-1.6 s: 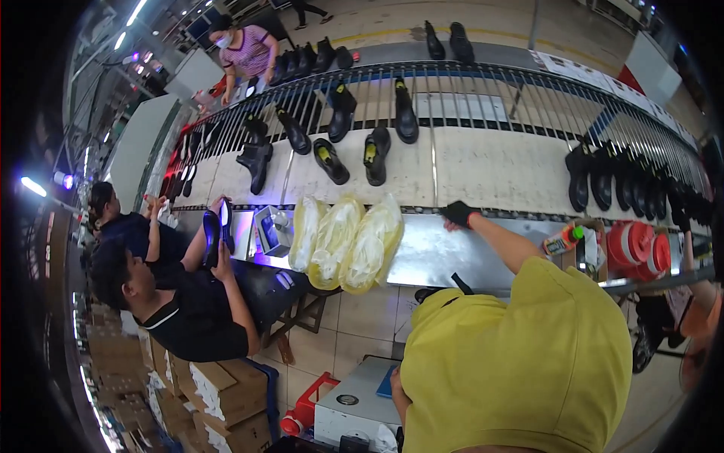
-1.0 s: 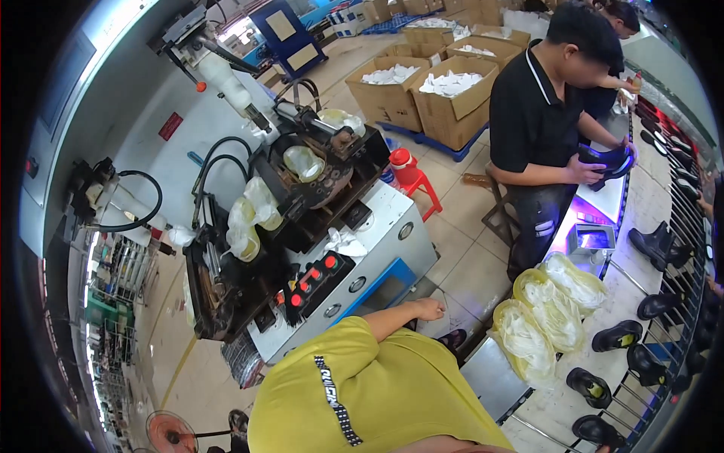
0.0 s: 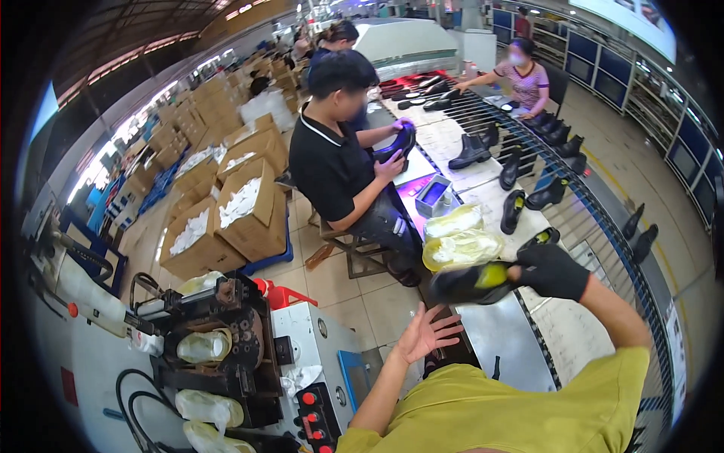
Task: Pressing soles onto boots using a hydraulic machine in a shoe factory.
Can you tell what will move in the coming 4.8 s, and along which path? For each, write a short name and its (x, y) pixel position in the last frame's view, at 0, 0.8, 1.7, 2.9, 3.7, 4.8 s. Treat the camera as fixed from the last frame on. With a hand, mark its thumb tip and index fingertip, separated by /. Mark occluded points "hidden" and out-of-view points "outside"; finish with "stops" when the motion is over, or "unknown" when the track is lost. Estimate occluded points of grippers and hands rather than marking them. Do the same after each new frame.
black ankle boot: (475, 283) (308, 334) (193, 342) (190, 338) (181, 339) hidden
left hand: (425, 306)/(450, 306) (287, 368)/(295, 337) (345, 398)/(343, 390) (357, 387)/(357, 385) (354, 409)/(340, 400) (370, 409)/(370, 397)
right hand: (518, 281)/(518, 272) (339, 313)/(326, 297) (186, 340)/(182, 329) (202, 342)/(196, 333) (193, 339)/(190, 325) (488, 319)/(493, 312)

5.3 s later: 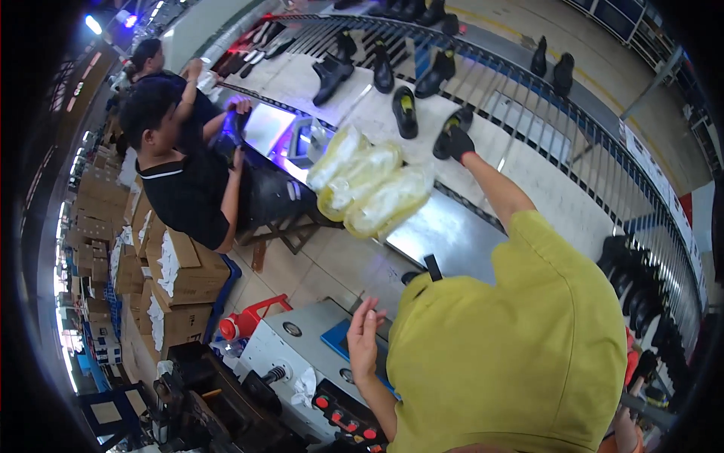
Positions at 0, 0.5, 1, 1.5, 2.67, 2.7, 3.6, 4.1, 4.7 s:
black ankle boot: (452, 131) (431, 135) (272, 402) outside outside outside outside outside hidden
left hand: (370, 315)/(369, 301) (389, 271)/(368, 255) (303, 370)/(280, 377) outside outside outside outside outside (391, 372)/(396, 371)
right hand: (442, 136)/(447, 130) (433, 111)/(444, 114) (297, 389)/(283, 396) (293, 381)/(295, 385) (375, 432)/(371, 433) (374, 432)/(370, 434) (397, 429)/(393, 422) (375, 391)/(377, 382) (373, 296)/(377, 290)

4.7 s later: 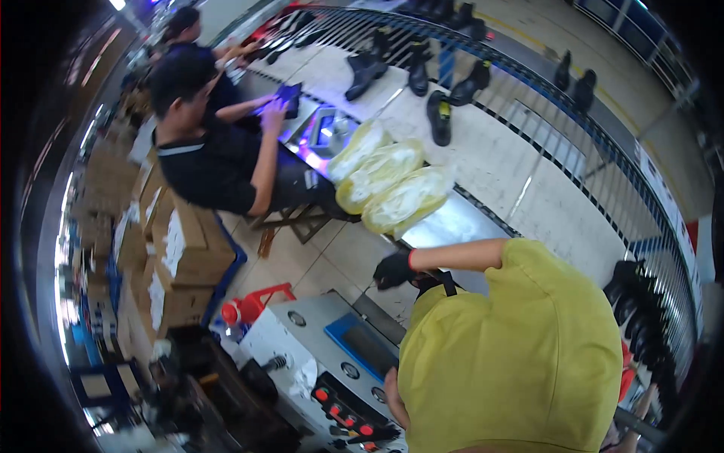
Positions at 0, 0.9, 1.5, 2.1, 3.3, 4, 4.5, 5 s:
black ankle boot: (190, 423) (190, 423) (190, 423) (190, 423) (190, 423) (190, 423) (211, 412) (193, 391)
black ankle boot: (471, 84) (464, 100) (479, 108) (506, 198) (455, 235) (469, 226) stops
left hand: (390, 369)/(395, 368) (377, 365)/(372, 368) (385, 337)/(384, 338) (398, 351)/(399, 353) (424, 390)/(431, 384) (293, 390)/(278, 386) (236, 382)/(230, 389) (215, 350)/(205, 355)
right hand: (379, 291)/(383, 285) (469, 89)/(471, 88) (490, 96)/(493, 95) (520, 177)/(522, 176) (429, 235)/(428, 225) (312, 345)/(305, 341) (220, 405)/(210, 405) (183, 380)/(181, 376)

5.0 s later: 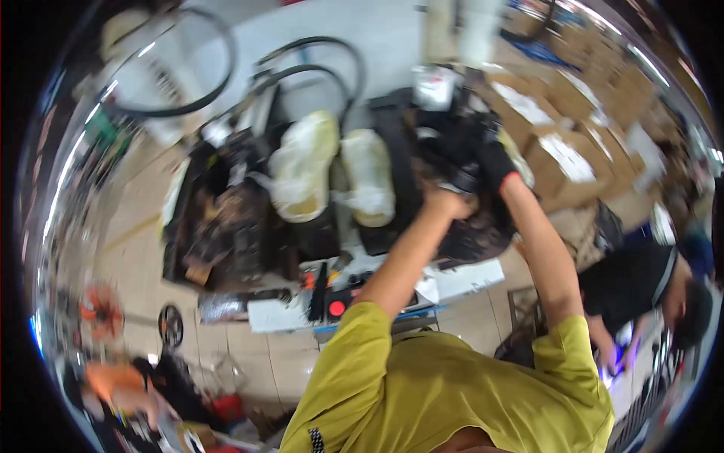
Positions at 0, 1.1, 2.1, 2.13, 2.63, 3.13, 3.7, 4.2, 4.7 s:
black ankle boot: (458, 147) outside outside outside outside hidden hidden hidden hidden
black ankle boot: outside outside outside outside outside (503, 371) (422, 147) (427, 154) (431, 149)
left hand: (484, 196)/(479, 173) (502, 417)/(477, 431) (430, 366)/(430, 361) (423, 365)/(424, 361) (335, 354)/(333, 350) (350, 355)/(353, 358) (334, 395)/(328, 392) (332, 357)/(336, 359) (396, 327)/(393, 300)
right hand: (479, 147)/(478, 142) outside outside outside outside (537, 397)/(550, 379) (427, 148)/(451, 137) (430, 171)/(451, 158) (431, 166)/(440, 153)

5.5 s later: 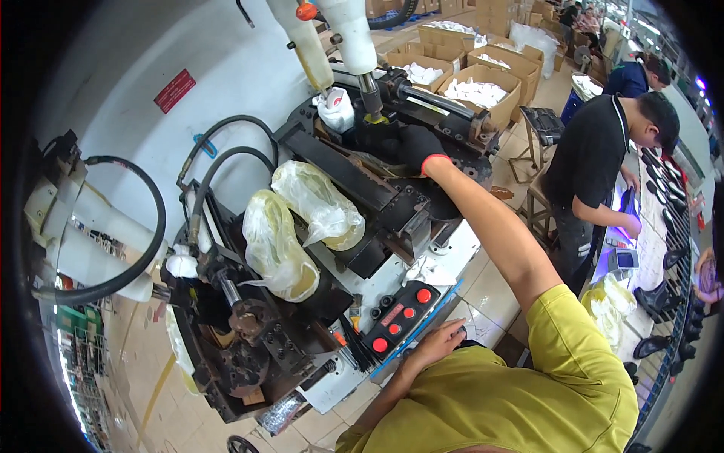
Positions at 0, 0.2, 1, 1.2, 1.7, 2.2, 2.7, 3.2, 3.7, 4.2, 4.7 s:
black ankle boot: (205, 311) (205, 311) (221, 311) (227, 312) (225, 309) (230, 311) (233, 301) (226, 340) (284, 451) (601, 350) (600, 437)
black ankle boot: (379, 136) (362, 124) (372, 146) stops
left hand: (464, 335)/(463, 320) (464, 341)/(466, 325) (267, 342)/(253, 325) (268, 338)/(255, 323) (282, 335)/(266, 325) (281, 329)/(271, 323) (282, 330)/(263, 324) (279, 337)/(268, 324) (231, 403)/(255, 351) (555, 338)/(544, 274) (577, 398)/(603, 380)
right hand: (386, 145)/(390, 136) (374, 128)/(379, 120) (231, 331)/(230, 290) (236, 326)/(243, 285) (234, 317)/(239, 291) (232, 312)/(244, 294) (233, 297)/(241, 284) (223, 317)/(229, 305) (365, 424)/(342, 441) (561, 357)/(579, 325) (597, 423)/(596, 418)

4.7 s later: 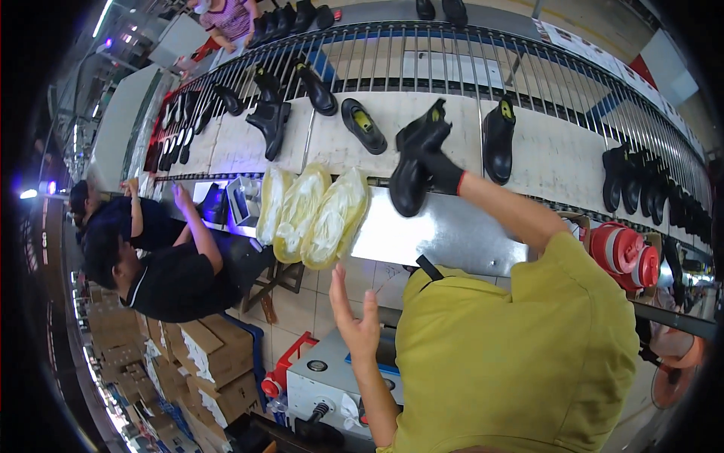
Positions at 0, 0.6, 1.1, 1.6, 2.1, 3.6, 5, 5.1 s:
black ankle boot: (417, 159) (411, 136) (411, 136) hidden hidden hidden hidden hidden
black ankle boot: (363, 126) (363, 126) (361, 140) (310, 414) outside outside outside outside
left hand: (370, 298)/(332, 277) (345, 331)/(339, 321) (358, 300)/(338, 292) (351, 419)/(330, 425) outside outside outside outside
right hand: (406, 148)/(402, 147) (388, 126)/(394, 106) (329, 128)/(338, 120) outside (319, 425)/(318, 426) (425, 430)/(422, 440) (390, 385)/(388, 377) (379, 397)/(376, 393)

